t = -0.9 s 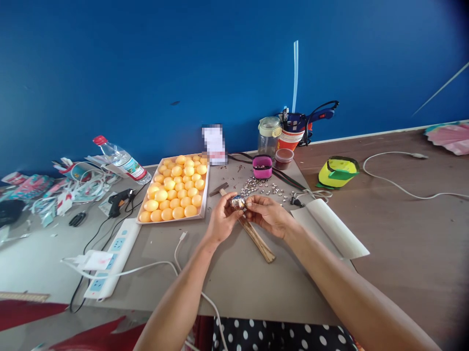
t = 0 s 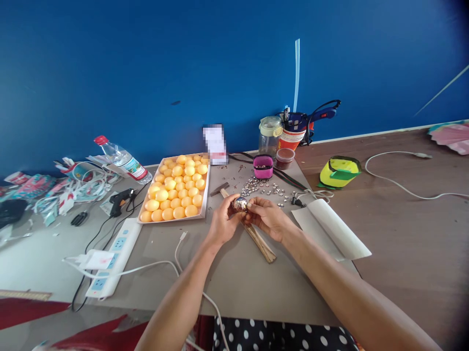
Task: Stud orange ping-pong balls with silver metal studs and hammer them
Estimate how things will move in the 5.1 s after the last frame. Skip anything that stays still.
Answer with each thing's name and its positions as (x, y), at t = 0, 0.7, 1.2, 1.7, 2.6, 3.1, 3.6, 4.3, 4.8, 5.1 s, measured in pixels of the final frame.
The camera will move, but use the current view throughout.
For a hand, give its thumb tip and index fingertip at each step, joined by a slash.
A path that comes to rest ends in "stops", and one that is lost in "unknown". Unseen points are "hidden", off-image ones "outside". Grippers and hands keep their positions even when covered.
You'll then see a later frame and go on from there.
silver-studded ping-pong ball: (240, 205) (231, 201) (231, 201) (231, 201) (237, 203) (238, 205) (239, 206) (239, 205) (227, 197) (227, 198)
left hand: (245, 212)/(239, 196) (239, 208)/(233, 192) (238, 207)/(232, 191) (237, 207)/(232, 191) (243, 210)/(237, 194) (244, 211)/(239, 195) (243, 212)/(240, 196) (245, 212)/(240, 196) (219, 196)/(224, 185) (221, 197)/(227, 187)
right hand: (245, 205)/(251, 207) (251, 216)/(242, 215) (243, 213)/(241, 211) (248, 208)/(244, 210) (245, 205)/(249, 206) (246, 206)/(251, 206) (246, 207)/(252, 207) (245, 204)/(251, 205) (254, 208)/(246, 203) (252, 210)/(243, 201)

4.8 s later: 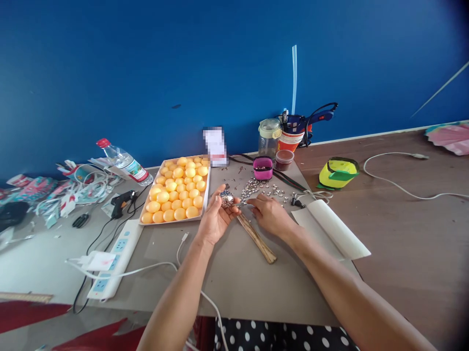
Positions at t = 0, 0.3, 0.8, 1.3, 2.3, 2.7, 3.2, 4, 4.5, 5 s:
silver-studded ping-pong ball: (227, 198) (227, 199) (230, 200) (234, 202) (239, 204) stops
left hand: (219, 196)/(225, 186) (222, 197)/(227, 188) (227, 200)/(231, 190) (237, 207)/(236, 194) (243, 212)/(238, 194) stops
right hand: (254, 209)/(246, 204) (252, 211)/(243, 202) (251, 207)/(247, 208) (253, 198)/(251, 199) (250, 204)/(253, 202) (247, 205)/(250, 207) (248, 207)/(252, 207) (248, 208)/(252, 207) (247, 206)/(253, 206) (251, 203)/(256, 207)

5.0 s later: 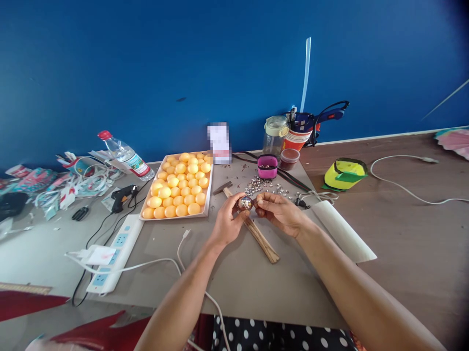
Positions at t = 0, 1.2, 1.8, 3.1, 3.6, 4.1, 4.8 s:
right hand: (257, 202)/(262, 205) (253, 206)/(254, 207) (258, 206)/(256, 211) (255, 206)/(248, 206) (258, 205)/(250, 203) (259, 198)/(260, 199) (256, 201)/(253, 199)

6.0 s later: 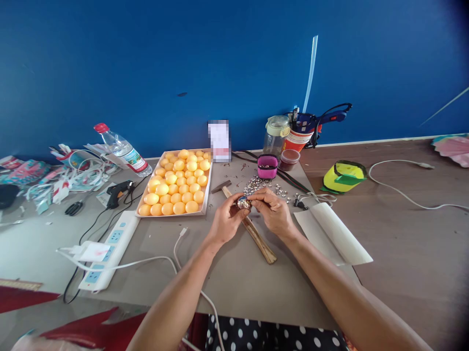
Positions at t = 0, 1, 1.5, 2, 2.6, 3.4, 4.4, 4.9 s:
left hand: (249, 210)/(245, 196) (249, 211)/(246, 197) (242, 205)/(239, 190) (248, 211)/(245, 194) (251, 214)/(249, 197) (252, 213)/(248, 197) (243, 205)/(237, 190) (244, 206)/(238, 191)
right hand: (254, 201)/(247, 200) (254, 205)/(244, 203) (264, 199)/(251, 186) (253, 200)/(242, 194) (251, 203)/(250, 195) (254, 203)/(250, 197) (252, 203)/(247, 201) (255, 202)/(252, 204)

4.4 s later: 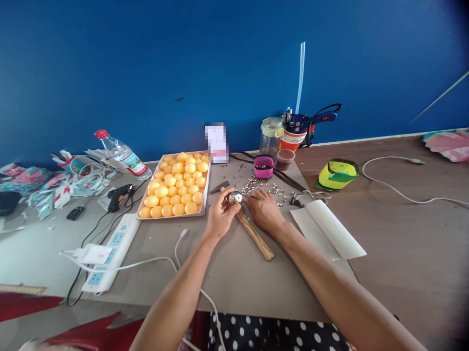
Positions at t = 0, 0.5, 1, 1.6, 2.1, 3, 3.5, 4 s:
silver-studded ping-pong ball: (235, 197) (236, 199) (238, 200) (239, 202) (239, 203) (241, 205) (238, 200) (235, 198)
left hand: (240, 205)/(234, 190) (241, 205)/(235, 191) (242, 207)/(237, 192) (243, 210)/(241, 194) (241, 211)/(242, 195) (241, 212)/(245, 197) (244, 207)/(239, 193) (233, 200)/(234, 190)
right hand: (250, 203)/(244, 200) (252, 201)/(250, 204) (256, 194)/(258, 197) (247, 204)/(249, 204) (248, 207)/(248, 207) (247, 207)/(253, 208) (259, 194)/(262, 197) (261, 192)/(261, 196)

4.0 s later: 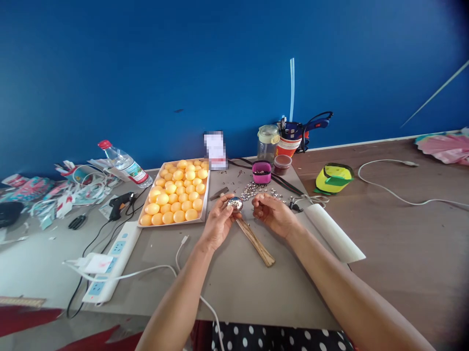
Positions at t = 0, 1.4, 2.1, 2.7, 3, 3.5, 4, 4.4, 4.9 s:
silver-studded ping-pong ball: (234, 204) (222, 206) (218, 208) (216, 206) (217, 202) (214, 200) (210, 201) stops
wooden-handled hammer: (245, 228) (245, 228) (245, 228) (244, 228) (244, 225) (254, 197) (248, 214) (249, 213) (253, 211)
left hand: (232, 206)/(233, 196) (214, 197)/(225, 198) (214, 196)/(223, 201) (212, 196)/(219, 200) (214, 199)/(218, 197) (205, 196)/(215, 193) (201, 196)/(211, 198) (200, 196)/(211, 198) (199, 196)/(208, 202)
right hand: (259, 197)/(260, 201) (247, 209)/(248, 211) (242, 221)/(242, 220) (238, 233)/(240, 217) (246, 226)/(243, 216) (251, 208)/(246, 201) (247, 216)/(247, 217) (248, 215)/(250, 217) (248, 214)/(249, 213)

